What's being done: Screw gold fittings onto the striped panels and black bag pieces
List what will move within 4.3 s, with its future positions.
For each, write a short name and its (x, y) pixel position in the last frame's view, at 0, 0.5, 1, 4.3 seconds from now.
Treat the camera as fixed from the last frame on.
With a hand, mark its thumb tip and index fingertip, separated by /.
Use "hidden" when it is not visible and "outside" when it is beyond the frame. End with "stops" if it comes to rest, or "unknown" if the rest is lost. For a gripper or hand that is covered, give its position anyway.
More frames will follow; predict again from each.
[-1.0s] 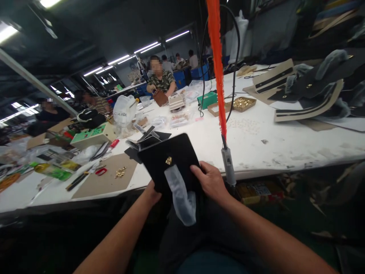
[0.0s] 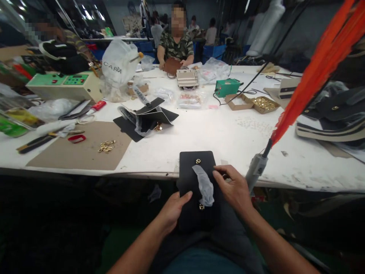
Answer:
left hand: (194, 192)/(198, 191) (187, 182)/(191, 177) (188, 167)/(191, 168) (140, 176)/(153, 172)
right hand: (215, 172)/(213, 170) (195, 167)/(196, 167) (194, 168)/(191, 168) (157, 95)/(161, 98)

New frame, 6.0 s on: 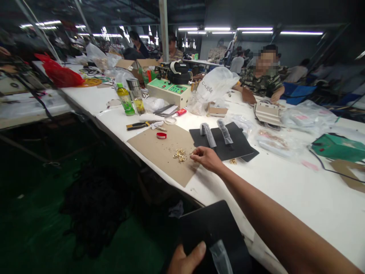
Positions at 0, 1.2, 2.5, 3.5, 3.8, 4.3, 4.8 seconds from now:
black bag panel with striped beige back: (216, 244) outside outside outside outside outside outside
small gold fitting: (191, 155) outside outside hidden hidden hidden hidden
left hand: (200, 238)/(202, 227) outside outside outside (308, 264)/(299, 250) (300, 251)/(295, 240) (297, 248)/(294, 238)
right hand: (192, 156)/(194, 157) outside outside outside (314, 267)/(308, 269) (303, 249)/(301, 252) (302, 249)/(303, 251)

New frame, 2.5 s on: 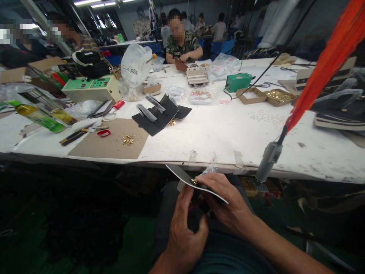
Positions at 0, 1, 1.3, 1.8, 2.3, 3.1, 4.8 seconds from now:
black bag panel with striped beige back: (197, 186) (213, 176) (212, 183) stops
left hand: (199, 212)/(193, 189) (204, 180)/(205, 176) (205, 158)/(203, 154) (206, 155)/(205, 151) (206, 155)/(206, 151) (205, 154)/(204, 153) (205, 151)/(206, 149)
right hand: (205, 194)/(195, 182) (213, 178)/(210, 180) (210, 157)/(211, 160) (209, 153)/(211, 156) (209, 153)/(212, 155) (209, 153)/(211, 155) (211, 151)/(213, 147)

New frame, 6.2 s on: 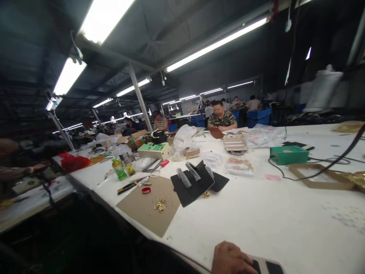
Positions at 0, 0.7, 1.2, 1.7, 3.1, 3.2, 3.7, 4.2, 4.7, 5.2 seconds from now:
grey electric screwdriver: outside outside outside outside outside outside (305, 254) (277, 236) (274, 238) (271, 235)
black bag panel with striped beige back: (263, 267) outside outside outside outside outside outside outside outside outside
left hand: outside outside outside/(263, 270) outside/(264, 271) outside/(265, 269) outside/(265, 269) outside/(266, 271) outside/(266, 272) outside outside

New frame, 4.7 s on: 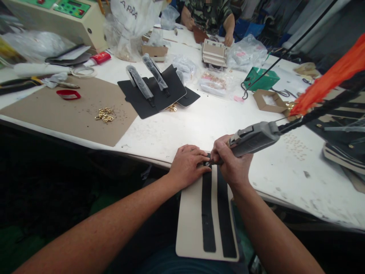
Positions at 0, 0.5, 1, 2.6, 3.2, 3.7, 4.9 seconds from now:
grey electric screwdriver: (251, 140) (248, 138) (285, 177) hidden hidden hidden (287, 193)
black bag panel with striped beige back: (207, 207) (207, 210) (208, 206) (162, 210) (160, 203) (160, 200) (198, 214)
small gold fitting: hidden hidden hidden hidden hidden (106, 116) (209, 214)
left hand: (210, 169)/(211, 162) (210, 169)/(210, 163) (211, 168)/(211, 160) (137, 204)/(163, 188) unknown
right hand: (216, 141)/(218, 152) (214, 141)/(217, 152) (259, 171)/(256, 170) (129, 137)/(141, 128) (102, 124)/(97, 121) (109, 117)/(111, 119) (212, 218)/(210, 218)

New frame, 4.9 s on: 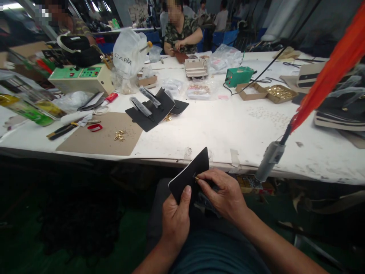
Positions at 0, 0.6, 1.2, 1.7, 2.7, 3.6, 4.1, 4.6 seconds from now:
black bag panel with striped beige back: (191, 183) (189, 177) (187, 188) (195, 195) (209, 188) (203, 188) (202, 179) (203, 169)
small gold fitting: (196, 178) (193, 177) (187, 178) (197, 193) hidden hidden hidden hidden
small silver screw: hidden hidden hidden hidden (207, 209) (202, 199) (201, 196) hidden
left hand: (188, 187)/(190, 178) (188, 189)/(192, 178) (190, 214)/(187, 182) (190, 203)/(179, 190) (201, 159)/(198, 153) (199, 155)/(200, 144) (201, 157)/(201, 150) (199, 157)/(200, 151)
right hand: (199, 181)/(197, 180) (195, 179)/(193, 178) (191, 212)/(187, 179) (209, 203)/(197, 192) (208, 160)/(209, 165) (204, 153)/(206, 153) (232, 129)/(234, 133) (255, 116)/(261, 115)

